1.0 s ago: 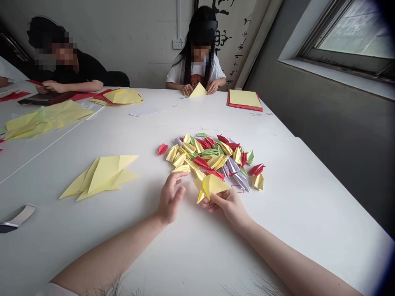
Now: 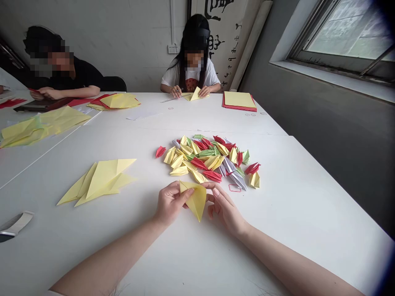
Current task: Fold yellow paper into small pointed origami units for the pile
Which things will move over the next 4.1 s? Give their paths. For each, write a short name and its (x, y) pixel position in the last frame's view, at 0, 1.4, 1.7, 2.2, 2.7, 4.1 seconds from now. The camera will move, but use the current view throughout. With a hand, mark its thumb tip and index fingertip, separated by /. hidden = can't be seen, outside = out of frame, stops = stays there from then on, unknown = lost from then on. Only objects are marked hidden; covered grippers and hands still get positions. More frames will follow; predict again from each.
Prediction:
right hand: (212, 189)/(202, 188) (199, 197)/(196, 201) (198, 195)/(197, 200) (196, 195)/(197, 201) (193, 202)/(198, 203) (195, 201)/(201, 195)

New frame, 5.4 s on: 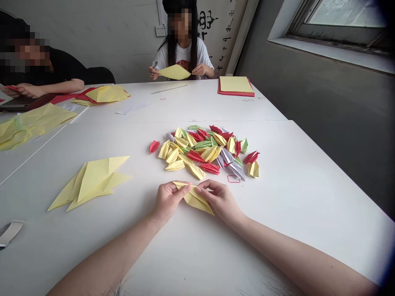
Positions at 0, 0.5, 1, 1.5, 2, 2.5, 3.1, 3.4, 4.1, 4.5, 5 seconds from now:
folded yellow paper: (194, 198) (195, 197) (194, 195) (195, 199) (195, 200) (195, 200) (195, 199) (193, 194) (201, 195) stops
left hand: (191, 186)/(193, 183) (179, 176)/(186, 178) (192, 186)/(193, 187) (191, 186)/(193, 189) (196, 193)/(195, 190) (194, 189)/(192, 190) (174, 176)/(192, 187) (194, 189)/(192, 195) (219, 253)/(207, 201) (222, 259)/(205, 201) (225, 258)/(207, 199)
right hand: (197, 187)/(198, 193) (198, 187)/(200, 194) (195, 193)/(198, 187) (197, 187)/(198, 193) (196, 189)/(199, 194) (196, 189)/(199, 195) (197, 188)/(199, 194) (197, 190)/(200, 185) (203, 190)/(201, 183) (215, 202)/(200, 191) (215, 206)/(205, 195)

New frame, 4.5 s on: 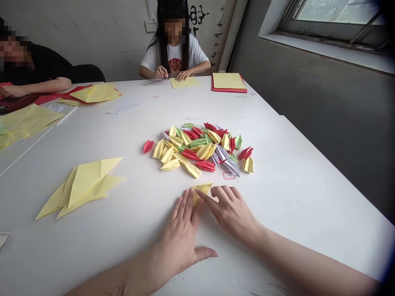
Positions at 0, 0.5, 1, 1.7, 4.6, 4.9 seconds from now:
folded yellow paper: (198, 194) (199, 191) (199, 191) (200, 191) (200, 189) (201, 186)
left hand: (219, 256)/(202, 199) (223, 255)/(203, 198) (225, 257)/(203, 198) (225, 255)/(205, 197) (212, 223)/(204, 190) (212, 224)/(204, 190)
right hand: (211, 200)/(196, 190) (212, 204)/(201, 194) (219, 204)/(208, 184) (217, 201)/(212, 182) (218, 223)/(205, 222) (216, 202)/(204, 191)

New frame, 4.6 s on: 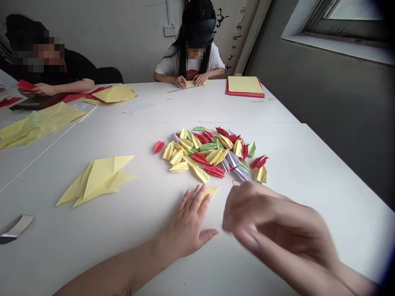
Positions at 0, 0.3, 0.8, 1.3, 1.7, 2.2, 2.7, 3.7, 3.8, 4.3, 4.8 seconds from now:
folded yellow paper: (207, 194) (209, 191) (210, 190) (202, 195) (200, 196) (199, 194) (200, 194) (201, 195) (200, 195) stops
left hand: (218, 231)/(212, 196) (218, 232)/(212, 195) (222, 240)/(212, 195) (219, 244)/(211, 197) (203, 252)/(216, 212) (200, 208)/(198, 205) (196, 199)/(196, 205) (195, 197)/(195, 202) (194, 198)/(195, 202) (187, 205)/(194, 200) (207, 224)/(202, 200)
right hand: (226, 234)/(212, 230) (224, 209)/(212, 197) (219, 205)/(210, 188) (214, 200)/(220, 182) (215, 210)/(203, 196) (206, 205)/(199, 203) (205, 195)/(208, 199) (208, 193)/(210, 198) stops

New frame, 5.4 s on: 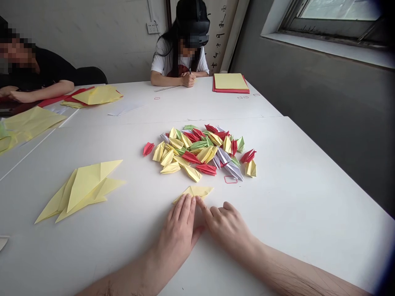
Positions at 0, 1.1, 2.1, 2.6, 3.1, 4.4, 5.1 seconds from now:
left hand: (198, 221)/(196, 199) (203, 227)/(196, 200) (202, 227)/(197, 201) (202, 227)/(197, 201) (201, 228)/(198, 201) (201, 227)/(197, 201) (205, 230)/(198, 200)
right hand: (215, 215)/(198, 199) (214, 206)/(206, 198) (196, 192)/(191, 191) (196, 192)/(194, 196) (199, 193)/(192, 194) (199, 191)/(196, 193) (200, 195)/(199, 198)

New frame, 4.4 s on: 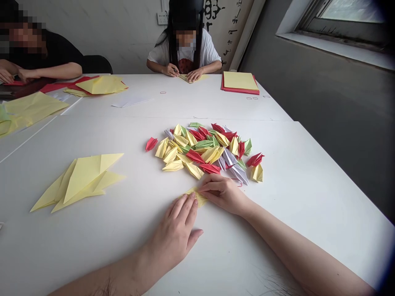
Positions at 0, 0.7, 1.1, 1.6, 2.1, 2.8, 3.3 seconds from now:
left hand: (201, 230)/(199, 201) (205, 233)/(200, 201) (205, 230)/(198, 201) (204, 231)/(197, 200) (200, 232)/(197, 202) (202, 232)/(196, 198) (201, 224)/(196, 192)
right hand: (202, 192)/(198, 194) (203, 197)/(201, 199) (208, 208)/(197, 194) (210, 212)/(197, 194) (211, 210)/(198, 192) (208, 209)/(198, 192) (213, 213)/(198, 193)

